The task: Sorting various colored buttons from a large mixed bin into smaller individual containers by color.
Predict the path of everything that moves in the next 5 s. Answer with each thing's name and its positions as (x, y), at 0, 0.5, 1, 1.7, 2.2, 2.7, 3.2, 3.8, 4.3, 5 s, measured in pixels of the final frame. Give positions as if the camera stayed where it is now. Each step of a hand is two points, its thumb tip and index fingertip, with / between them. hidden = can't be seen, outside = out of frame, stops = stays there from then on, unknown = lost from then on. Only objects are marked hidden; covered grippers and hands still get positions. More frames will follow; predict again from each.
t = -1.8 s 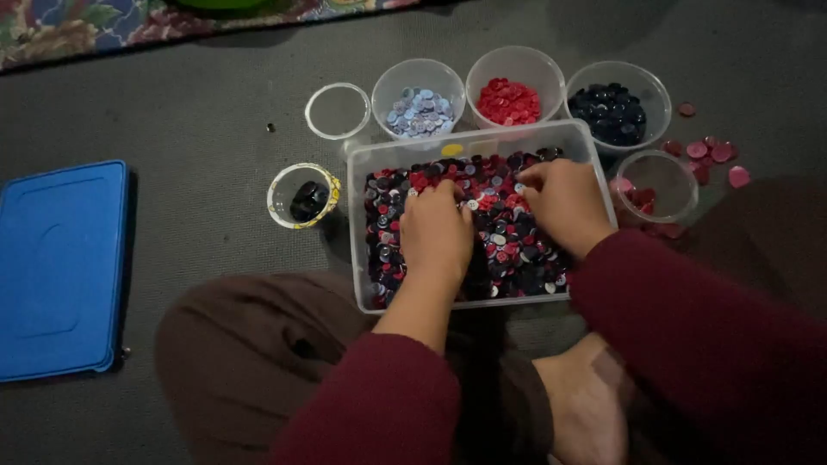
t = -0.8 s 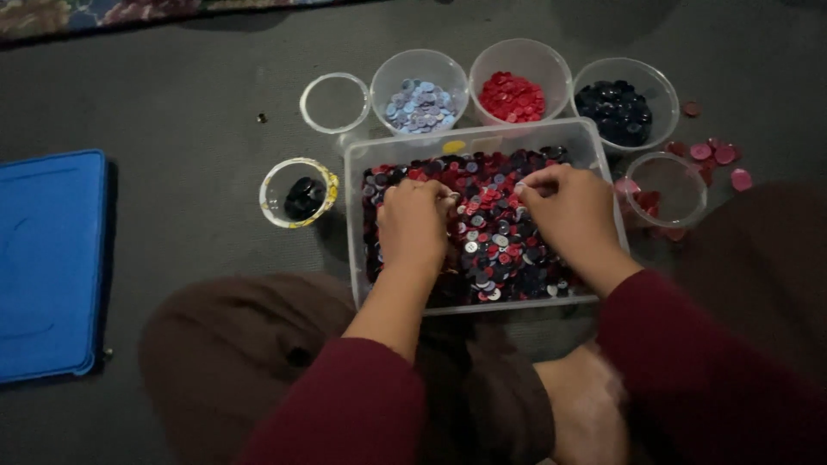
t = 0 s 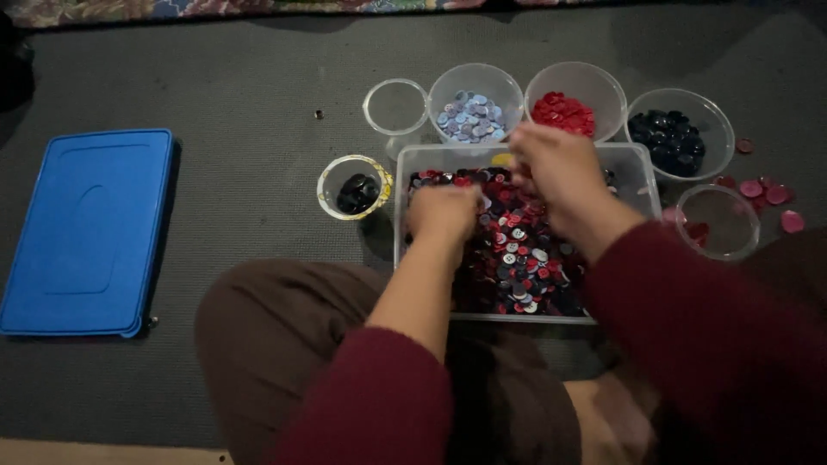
light blue button: hidden hidden hidden hidden hidden hidden (535, 258) (544, 241) (520, 169) hidden
light blue button: hidden hidden hidden hidden hidden hidden (496, 246) (483, 242) (478, 241) (453, 114)
left hand: (478, 193)/(473, 200) (471, 194)/(470, 193) (514, 273)/(514, 280) (481, 242)/(478, 216) (490, 272)/(488, 270) (477, 242)/(487, 245) (492, 248)/(494, 243) (479, 247)/(477, 238) (469, 244)/(471, 239) (476, 125)/(462, 127)
right hand: (517, 137)/(520, 128) (563, 228)/(563, 212) (575, 248)/(546, 254) (578, 224)/(583, 208) (583, 251)/(558, 246) (570, 250)/(563, 240) (542, 266)/(541, 256) (545, 250)/(550, 237) (512, 183)/(514, 180) (560, 239)/(563, 220)

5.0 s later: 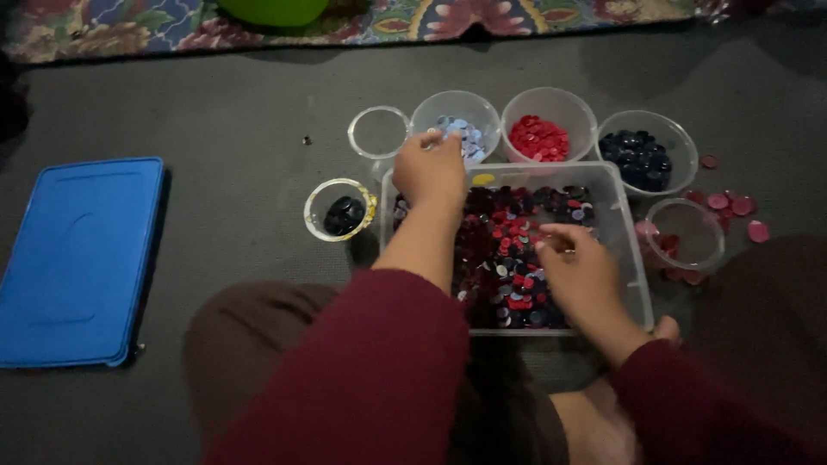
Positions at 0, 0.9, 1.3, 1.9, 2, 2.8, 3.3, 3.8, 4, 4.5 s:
left hand: (458, 143)/(445, 145) (487, 302)/(477, 304) (464, 272)/(459, 248) (484, 274)/(490, 249) (495, 271)/(498, 266) (504, 277)/(508, 279) (518, 280)/(521, 282) (526, 288)/(526, 293) (518, 288)/(517, 294) (516, 287)/(516, 290)
right hand: (541, 248)/(543, 231) (552, 308)/(528, 318) (588, 258)/(570, 245) (577, 287)/(554, 267) (567, 303)/(555, 294) (562, 287)/(561, 279) (565, 285)/(563, 279) (566, 286)/(565, 280) (566, 281)/(566, 275) (488, 141)/(495, 140)

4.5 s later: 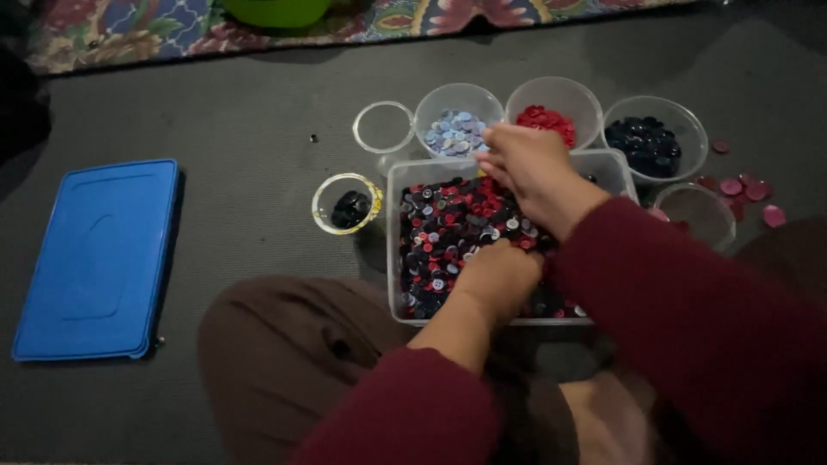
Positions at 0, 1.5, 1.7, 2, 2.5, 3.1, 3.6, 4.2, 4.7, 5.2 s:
light blue button: hidden (545, 314) (545, 314) (542, 314) (551, 283) (534, 201) hidden hidden hidden hidden
left hand: (522, 276)/(522, 280) (475, 249)/(477, 235) (502, 270)/(505, 262) (480, 281)/(485, 279) (471, 245)/(478, 248) (478, 259)/(469, 248) (465, 264)/(463, 261) (456, 166)/(437, 159) (466, 249)/(467, 265) (468, 286)/(479, 288)
right hand: (489, 130)/(497, 128) (596, 251)/(569, 234) (567, 297)/(553, 287) (550, 312)/(550, 311) (554, 292)/(563, 290) (538, 205)/(540, 203) (494, 143)/(501, 137) (533, 236)/(533, 224) (515, 254)/(509, 237) (524, 317)/(517, 301)

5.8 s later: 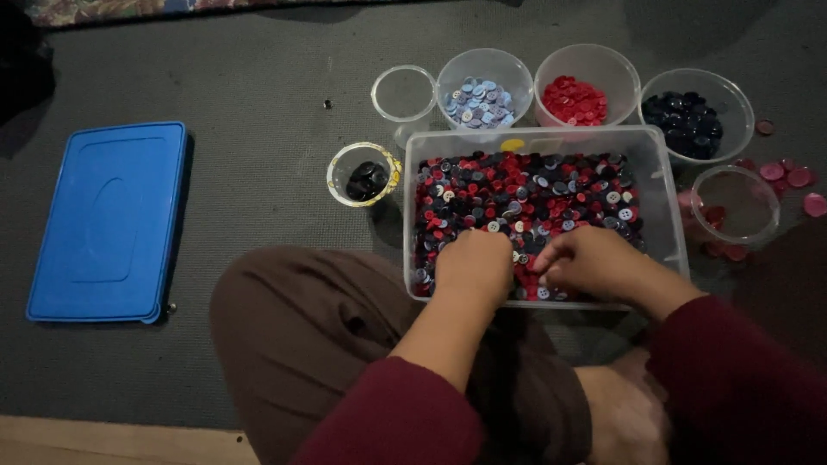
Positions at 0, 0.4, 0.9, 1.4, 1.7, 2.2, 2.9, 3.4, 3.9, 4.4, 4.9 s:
light blue button: hidden (525, 295) (541, 271) (559, 238) (568, 225) (554, 211) hidden hidden hidden hidden hidden
light blue button: hidden hidden hidden hidden hidden (498, 237) (494, 186) hidden hidden hidden hidden
left hand: (492, 259)/(491, 268) (477, 252)/(475, 230) (459, 246)/(464, 238) (480, 246)/(473, 238) (473, 247)/(476, 239) (491, 241)/(495, 243) (483, 191)/(482, 202) (494, 188)/(493, 181) (484, 226)/(483, 222) (496, 228)/(494, 224) (540, 188)/(544, 176)
right hand: (545, 287)/(540, 279) (530, 298)/(524, 291) (542, 284)/(546, 283) (565, 244)/(560, 232) (576, 226)/(570, 223) (553, 214)/(552, 210) (562, 143)/(560, 158) (578, 228)/(582, 206) (542, 243)/(535, 233) (559, 201)/(557, 191) (608, 204)/(610, 180)

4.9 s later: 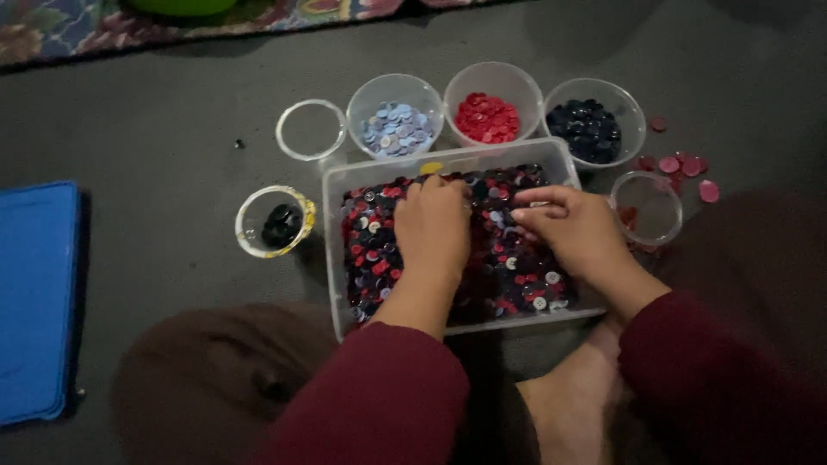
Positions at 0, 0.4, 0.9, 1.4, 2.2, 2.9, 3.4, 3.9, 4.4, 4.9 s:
left hand: (459, 209)/(462, 197) (468, 205)/(465, 201) (417, 248)/(418, 250) (406, 209)/(409, 212) (406, 262)/(380, 224) (417, 275)/(419, 266) (415, 235)/(408, 228) (407, 234)/(400, 233) (405, 262)/(401, 257) (411, 268)/(409, 268)
right hand: (523, 220)/(523, 195) (520, 207)/(514, 187) (474, 213)/(478, 191) (458, 203)/(463, 178) (438, 311)/(419, 293) (474, 246)/(448, 224) (504, 261)/(492, 250) (507, 273)/(494, 260) (463, 292)/(455, 281) (444, 177)/(449, 173)

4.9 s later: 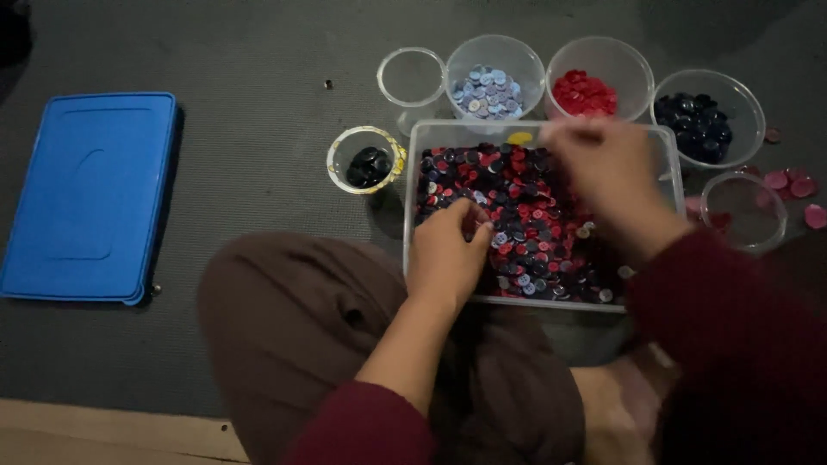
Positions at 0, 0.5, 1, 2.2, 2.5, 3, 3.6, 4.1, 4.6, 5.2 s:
light blue button: hidden hidden hidden (510, 243) (489, 224) (496, 160) hidden hidden hidden hidden
left hand: (488, 229)/(485, 230) (486, 179)/(486, 183) (497, 235)/(498, 231) (503, 243)/(502, 245) (488, 228)/(487, 229) (499, 172)/(496, 176) (489, 223)/(480, 215) (480, 217)/(477, 212) (519, 198)/(515, 189) (514, 194)/(512, 184)
right hand: (543, 142)/(546, 140) (553, 227)/(550, 211) (578, 265)/(577, 251) (571, 269)/(564, 274) (544, 195)/(548, 209) (572, 168)/(564, 187) (563, 212)/(557, 195) (563, 201)/(562, 196) (582, 218)/(580, 201) (577, 220)/(571, 215)

